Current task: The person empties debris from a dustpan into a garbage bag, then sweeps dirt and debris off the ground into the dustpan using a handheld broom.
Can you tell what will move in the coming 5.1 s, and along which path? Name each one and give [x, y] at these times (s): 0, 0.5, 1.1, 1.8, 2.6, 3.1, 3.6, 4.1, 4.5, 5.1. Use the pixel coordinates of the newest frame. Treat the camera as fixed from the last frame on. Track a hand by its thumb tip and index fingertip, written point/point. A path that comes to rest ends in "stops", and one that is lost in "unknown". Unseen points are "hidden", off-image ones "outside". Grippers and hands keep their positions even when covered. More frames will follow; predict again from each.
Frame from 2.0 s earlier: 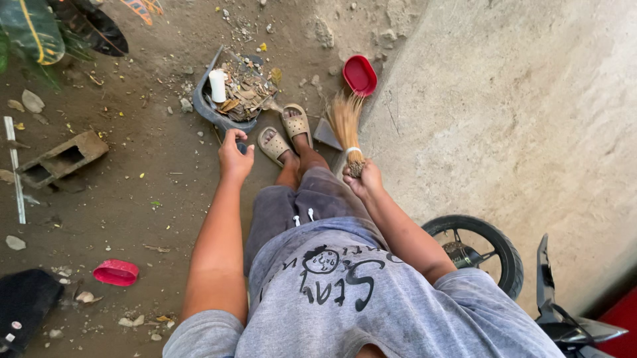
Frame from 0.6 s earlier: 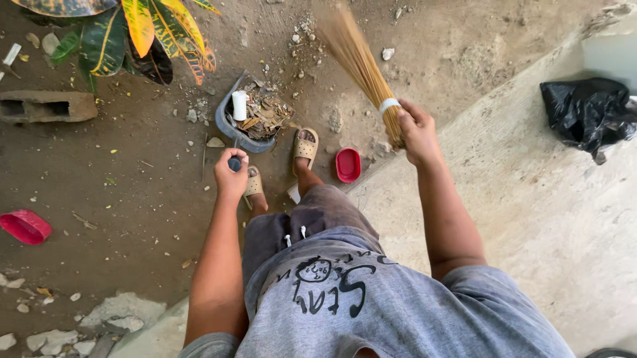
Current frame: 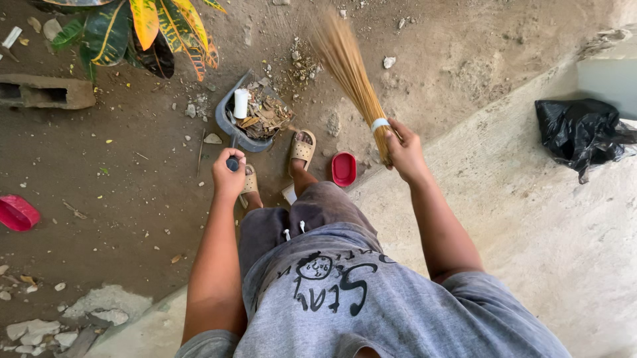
straw stick broom: [359, 87] [347, 111] [323, 139] [291, 144] [301, 185] [322, 159] [290, 157] [266, 199] [243, 223] [249, 216]
gray long-handled dustpan: [252, 113] [243, 124] [228, 148] [202, 179] [208, 174] [211, 173] [205, 169] [202, 174] [202, 177] [201, 182]
white paper cup: [241, 103] [233, 115] [219, 138] [192, 172] [198, 166] [201, 165] [197, 163] [192, 167] [194, 169] [194, 173]
left hand: [244, 159]/[240, 156] [237, 170]/[234, 168] [223, 192]/[219, 190] [201, 213]/[196, 210] [218, 214]/[215, 210] [224, 209]/[219, 203] [215, 211]/[211, 205] [206, 218]/[203, 211] [204, 220]/[201, 213] [203, 226]/[200, 220]
right hand: [388, 136]/[390, 122] [372, 154]/[373, 141] [348, 180]/[352, 170] [306, 179]/[312, 169] [315, 213]/[316, 208] [332, 199]/[334, 192] [298, 189]/[304, 178] [275, 243]/[281, 234] [271, 270]/[270, 261] [275, 251]/[275, 243]

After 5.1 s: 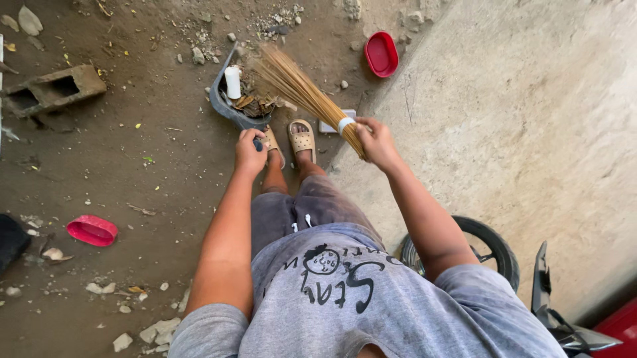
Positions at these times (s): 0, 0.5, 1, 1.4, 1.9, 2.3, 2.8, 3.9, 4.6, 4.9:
straw stick broom: [314, 100] [320, 89] [328, 61] [298, 51] [322, 89] [304, 122] [303, 114] [276, 163] [239, 142] [224, 126]
gray long-handled dustpan: [245, 91] [245, 91] [246, 102] [243, 101] [243, 104] [231, 121] [231, 127] [220, 136] [172, 173] [174, 170]
white paper cup: [233, 82] [233, 82] [233, 97] [231, 100] [230, 102] [222, 115] [221, 118] [210, 125] [157, 168] [158, 167]
left hand: [267, 144]/[261, 136] [266, 145]/[262, 139] [265, 148]/[258, 146] [274, 142]/[265, 136] [262, 153]/[258, 148] [259, 161]/[254, 156] [264, 162]/[255, 155] [232, 183]/[229, 180] [185, 214]/[183, 211] [192, 204]/[189, 200]
right hand: [358, 126]/[354, 122] [363, 103]/[364, 97] [364, 73]/[366, 66] [341, 89]/[344, 77] [378, 123]/[377, 112] [348, 144]/[349, 130] [341, 146]/[342, 134] [332, 210]/[333, 192] [283, 179]/[284, 160] [255, 169]/[259, 156]

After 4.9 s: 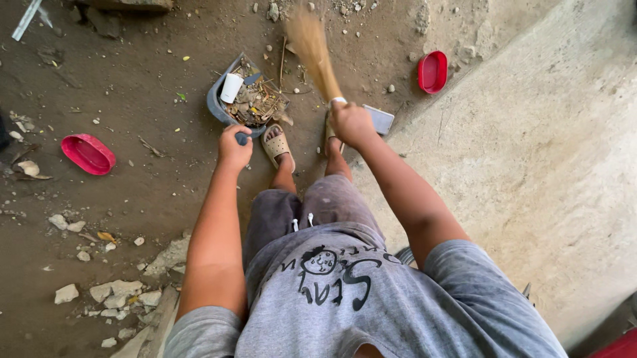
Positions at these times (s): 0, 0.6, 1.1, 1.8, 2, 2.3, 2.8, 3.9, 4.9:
straw stick broom: [320, 66] [352, 104] [314, 121] [298, 125] [283, 128] [301, 122] outside [289, 7] outside
gray long-handled dustpan: [245, 97] [236, 99] [230, 91] [225, 92] [225, 91] [226, 97] [216, 71] [196, 53] [192, 67]
white paper cup: [231, 87] [223, 87] [220, 78] [217, 78] [217, 78] [215, 82] [194, 64] [178, 44] [172, 67]
left hand: [248, 139]/[248, 133] [223, 146]/[223, 140] [234, 142]/[235, 133] [235, 145]/[232, 137] [234, 140]/[229, 134] [206, 137]/[201, 134] [195, 120]/[189, 119] [207, 95]/[200, 94] [221, 106]/[211, 106]
right hand: [332, 118]/[338, 108] [353, 144]/[360, 138] [352, 182]/[356, 165] [327, 175]/[331, 164] [315, 161]/[319, 152] [346, 163]/[348, 152] [384, 30]/[379, 29] [356, 10]/[348, 7] outside

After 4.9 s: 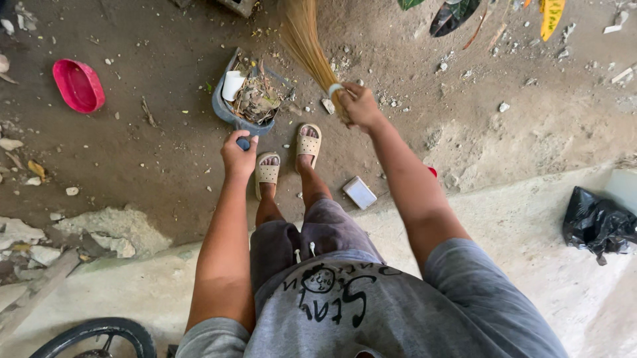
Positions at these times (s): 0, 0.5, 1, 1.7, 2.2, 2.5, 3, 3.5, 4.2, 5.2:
straw stick broom: [315, 60] [307, 58] [335, 106] [321, 142] [362, 84] [354, 46] [333, 49] [322, 106] [232, 115] [255, 173]
gray long-handled dustpan: [250, 94] [248, 97] [248, 114] [238, 134] [238, 127] [235, 117] [238, 107] [240, 112] [163, 156] [143, 162]
white paper cup: [233, 86] [232, 87] [230, 104] [222, 123] [221, 115] [221, 103] [223, 96] [222, 100] [144, 145] [122, 151]
left hand: [256, 138]/[247, 133] [262, 141]/[253, 132] [229, 162]/[228, 162] [217, 176]/[218, 171] [221, 173]/[221, 169] [218, 163]/[221, 160] [228, 157]/[231, 150] [231, 160]/[234, 153] [143, 207]/[144, 204] [135, 216]/[138, 215]
right hand: [341, 89]/[340, 82] [328, 88]/[331, 75] [357, 150]/[356, 138] [333, 188]/[333, 178] [379, 129]/[379, 119] [371, 70]/[371, 65] [364, 74]/[364, 68] [352, 129]/[349, 125] [252, 148]/[263, 139] [282, 220]/[286, 209]

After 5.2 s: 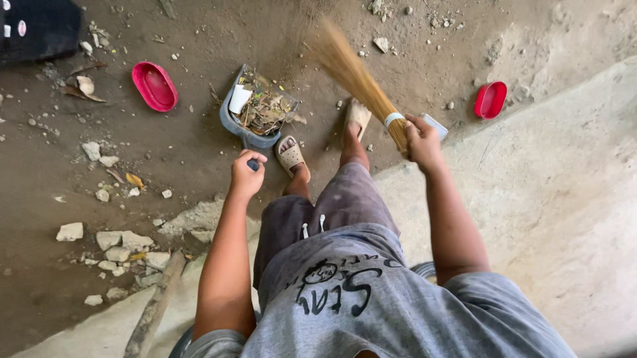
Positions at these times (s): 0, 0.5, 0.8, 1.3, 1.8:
straw stick broom: [365, 89] [372, 120] [355, 133] [357, 114] [358, 120]
gray long-handled dustpan: [258, 106] [266, 107] [269, 105] [255, 109] [277, 97]
white paper cup: [239, 98] [250, 97] [253, 97] [242, 96] [266, 80]
left hand: [260, 164]/[263, 161] [261, 156]/[265, 151] [267, 154]/[261, 139] [232, 155]/[229, 145] [264, 139]/[266, 137]
right hand: [406, 127]/[402, 120] [407, 160]/[402, 155] [368, 160]/[362, 160] [369, 152]/[366, 148] [389, 169]/[377, 165]

